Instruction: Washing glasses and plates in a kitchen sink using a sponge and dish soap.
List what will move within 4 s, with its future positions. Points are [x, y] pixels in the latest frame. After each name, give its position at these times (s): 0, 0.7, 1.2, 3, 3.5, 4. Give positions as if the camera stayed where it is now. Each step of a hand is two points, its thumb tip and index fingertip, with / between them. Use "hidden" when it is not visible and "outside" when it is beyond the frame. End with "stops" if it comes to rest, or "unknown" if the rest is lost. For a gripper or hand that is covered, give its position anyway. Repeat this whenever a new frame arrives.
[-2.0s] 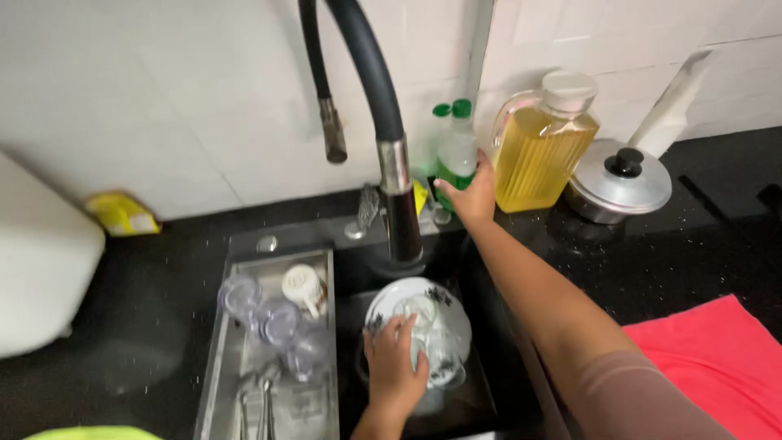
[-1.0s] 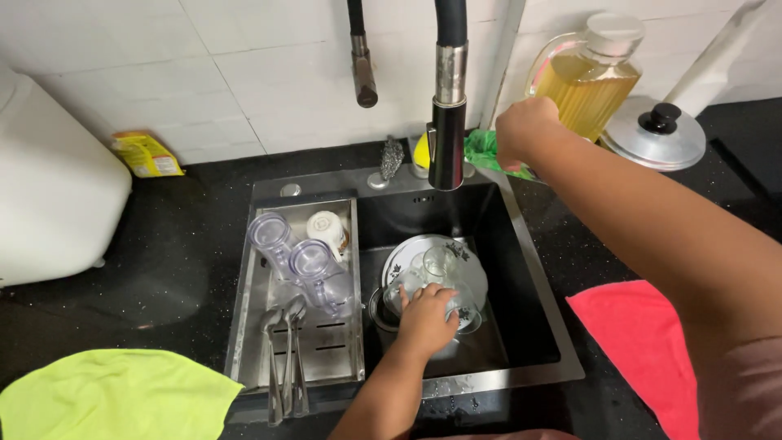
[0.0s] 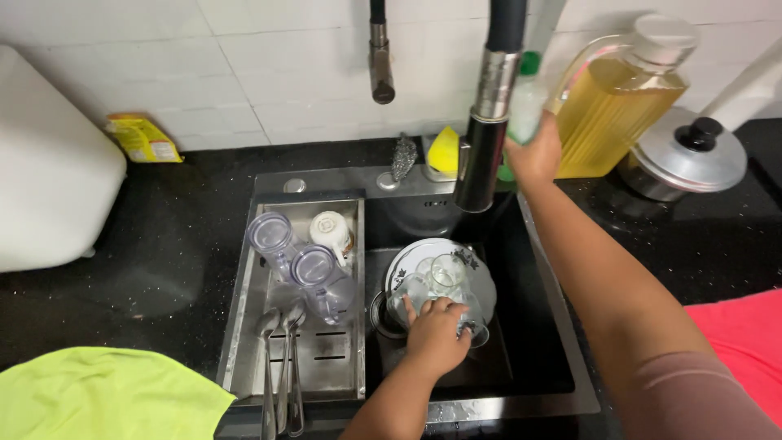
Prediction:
green dish soap bottle: [522, 120] [506, 121] stops
yellow sponge: [444, 150] [444, 150] [444, 150] [445, 248] [451, 255] [511, 267]
clear plastic sponge container: [440, 163] [440, 163] [440, 163] [441, 249] [445, 259] [496, 269]
right hand: [501, 133]/[539, 109] [468, 134]/[482, 106] [437, 98]/[458, 94] [480, 282]/[484, 273] [486, 289]/[488, 281] [545, 308]/[547, 301]

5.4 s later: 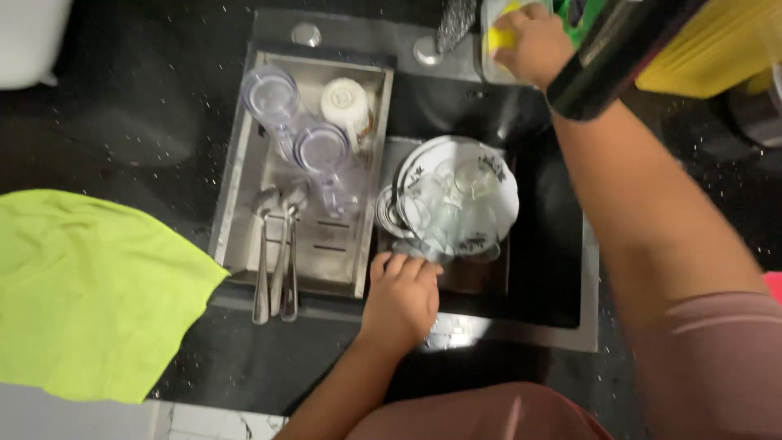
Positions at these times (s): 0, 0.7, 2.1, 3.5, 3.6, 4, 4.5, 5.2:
yellow sponge: [503, 29] [506, 61] hidden [525, 178] [482, 193] [486, 170] [454, 188] [477, 171]
clear drinking glass: [418, 252] [407, 251] [406, 260] [471, 177] [467, 171] hidden hidden [461, 196]
left hand: [433, 286]/[438, 270] [429, 288]/[435, 272] [426, 284]/[432, 270] [458, 154]/[466, 151] [455, 154]/[477, 151] [446, 148]/[474, 154] [443, 165]/[468, 155] [460, 160]/[485, 157]

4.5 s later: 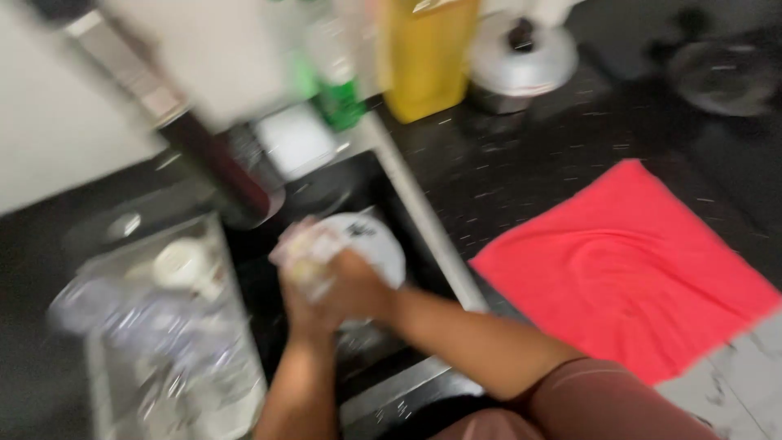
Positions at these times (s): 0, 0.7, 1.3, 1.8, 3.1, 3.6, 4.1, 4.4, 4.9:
yellow sponge: [305, 263] [315, 240] [308, 253] [327, 240] [343, 222] [351, 227] [330, 234] [314, 236] [328, 221]
clear drinking glass: hidden [328, 261] [334, 260] [338, 259] [338, 249] [337, 247] [343, 257] [334, 258] [341, 251]
left hand: [291, 248]/[312, 229] [308, 235]/[332, 221] [299, 236]/[325, 222] [304, 233]/[335, 217] [292, 236]/[326, 217] [290, 240]/[320, 215] [303, 230]/[325, 210] [295, 229]/[333, 212] [298, 229]/[333, 212]
right hand: [335, 233]/[324, 199] [325, 251]/[308, 221] [310, 276]/[290, 249] [314, 253]/[299, 222] [334, 232]/[329, 197] [339, 223]/[327, 203] [329, 247]/[311, 209] [318, 261]/[298, 225] [323, 243]/[310, 209]

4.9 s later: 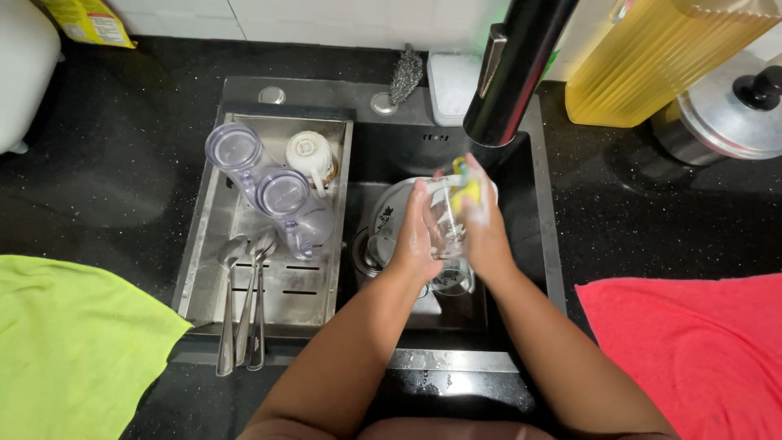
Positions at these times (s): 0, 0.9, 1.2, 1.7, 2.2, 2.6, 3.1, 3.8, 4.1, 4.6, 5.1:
yellow sponge: [464, 187] [468, 189] [430, 207] [453, 189] [464, 187] [463, 186] [483, 176] [434, 215] [478, 181] [460, 191] [482, 186]
clear drinking glass: [445, 220] [449, 215] [425, 195] [440, 215] [445, 216] [443, 215] [456, 213] [427, 192] [446, 210] [438, 208] [457, 217]
left hand: [417, 181]/[451, 180] [436, 193]/[441, 191] [411, 184]/[430, 179] [422, 181]/[461, 186] [422, 188]/[455, 183] [422, 185]/[449, 174] [430, 185]/[444, 165] [409, 184]/[434, 183] [427, 184]/[451, 173] [421, 179]/[461, 180] [428, 189]/[458, 184]
right hand: [451, 206]/[450, 169] [458, 205]/[473, 163] [428, 230]/[420, 195] [440, 218]/[441, 176] [447, 211]/[448, 172] [444, 212]/[446, 172] [469, 195]/[482, 153] [426, 236]/[425, 210] [481, 198]/[473, 166] [465, 211]/[456, 175] [482, 197]/[482, 162]

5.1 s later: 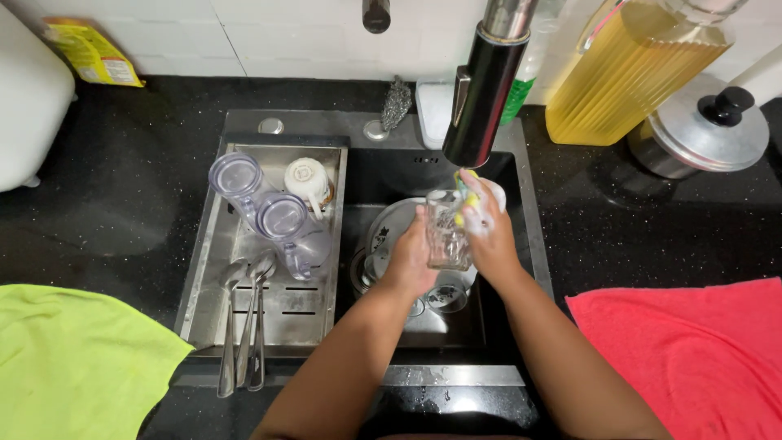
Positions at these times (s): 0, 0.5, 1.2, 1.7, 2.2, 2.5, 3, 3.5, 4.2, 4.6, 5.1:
yellow sponge: [468, 199] [431, 213] [434, 216] [472, 205] [455, 226] [445, 233] [447, 237] [441, 254] [485, 184] [463, 217] [454, 218]
clear drinking glass: [447, 230] [424, 219] [414, 209] [419, 218] [412, 220] [416, 221] [413, 219] [409, 210] [442, 228] [450, 256] [447, 257]
left hand: [419, 204]/[448, 199] [403, 196]/[440, 194] [412, 201]/[433, 195] [401, 198]/[432, 202] [396, 200]/[418, 202] [412, 203]/[422, 206] [402, 201]/[418, 205] [404, 194]/[406, 202] [447, 220]/[458, 212] [470, 253]/[470, 234] [468, 252]/[467, 234]
right hand: [467, 209]/[467, 177] [429, 237]/[419, 204] [433, 240]/[434, 201] [467, 220]/[475, 182] [448, 244]/[453, 221] [440, 250]/[442, 228] [438, 248]/[446, 233] [435, 266]/[438, 244] [486, 196]/[488, 170] [446, 224]/[453, 218] [445, 221]/[447, 221]

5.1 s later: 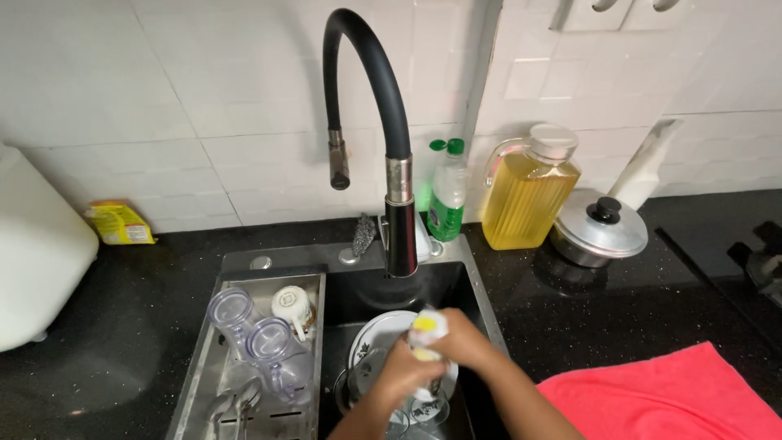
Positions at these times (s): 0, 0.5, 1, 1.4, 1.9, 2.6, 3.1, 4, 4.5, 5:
yellow sponge: [426, 331] [425, 335] [430, 330] [429, 336] [432, 330] [435, 333] [431, 341] [447, 324] [438, 363] [425, 391]
clear drinking glass: [426, 370] [431, 377] [434, 375] [437, 381] [435, 374] [437, 374] [435, 379] [439, 369] [426, 349] [410, 353]
left hand: [444, 363]/[442, 346] [450, 372]/[444, 353] [450, 369]/[447, 354] [455, 379]/[437, 347] [444, 372]/[441, 349] [452, 370]/[446, 343] [455, 374]/[436, 344] [451, 367]/[450, 345] [397, 332]/[424, 331] [398, 327]/[398, 323]
right hand: [418, 334]/[422, 335] [418, 343]/[420, 337] [418, 336]/[421, 333] [420, 340]/[423, 336] [421, 343]/[426, 334] [425, 338]/[426, 335] [422, 344]/[427, 341] [435, 332]/[434, 331] [432, 379]/[427, 358] [432, 405]/[421, 398]

